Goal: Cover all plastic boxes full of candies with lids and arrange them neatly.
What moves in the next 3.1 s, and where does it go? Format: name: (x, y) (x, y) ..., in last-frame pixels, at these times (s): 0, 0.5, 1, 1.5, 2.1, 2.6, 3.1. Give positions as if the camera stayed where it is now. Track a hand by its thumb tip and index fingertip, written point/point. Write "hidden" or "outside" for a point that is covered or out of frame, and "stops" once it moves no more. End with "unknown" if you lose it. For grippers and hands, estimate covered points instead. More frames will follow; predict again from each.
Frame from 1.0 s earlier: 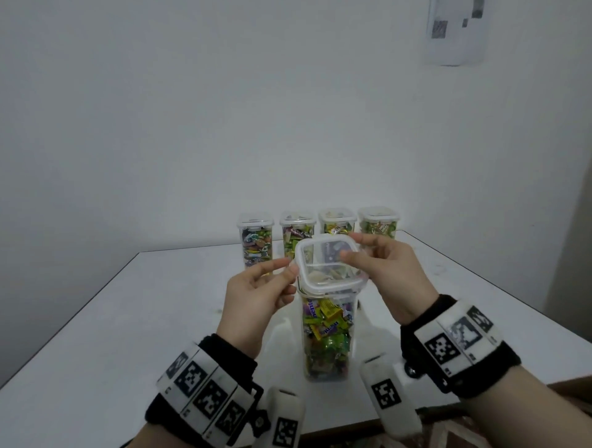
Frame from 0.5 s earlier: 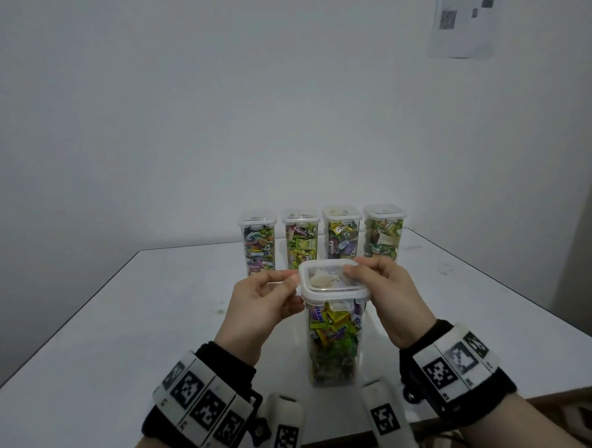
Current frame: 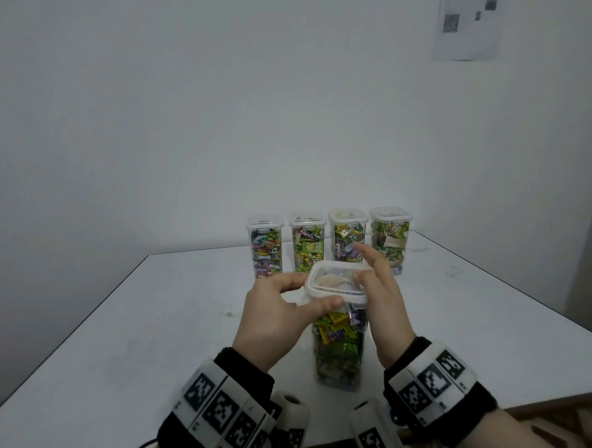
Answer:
clear plastic lid with white rim: (338, 281) (338, 279) (340, 282) (294, 288) (207, 250) (214, 227) (221, 224)
clear plastic box of candies: (339, 339) (340, 337) (338, 339) (295, 350) (214, 295) (221, 262) (228, 256)
left hand: (344, 299)/(322, 273) (338, 300)/(317, 281) (327, 299)/(316, 280) (282, 309)/(276, 271) (214, 252)/(197, 246) (225, 226)/(209, 229) (231, 223)/(215, 225)
right hand: (356, 275)/(349, 245) (356, 273)/(341, 256) (366, 292)/(347, 254) (320, 302)/(308, 269) (244, 253)/(234, 238) (271, 233)/(254, 213) (271, 227)/(253, 212)

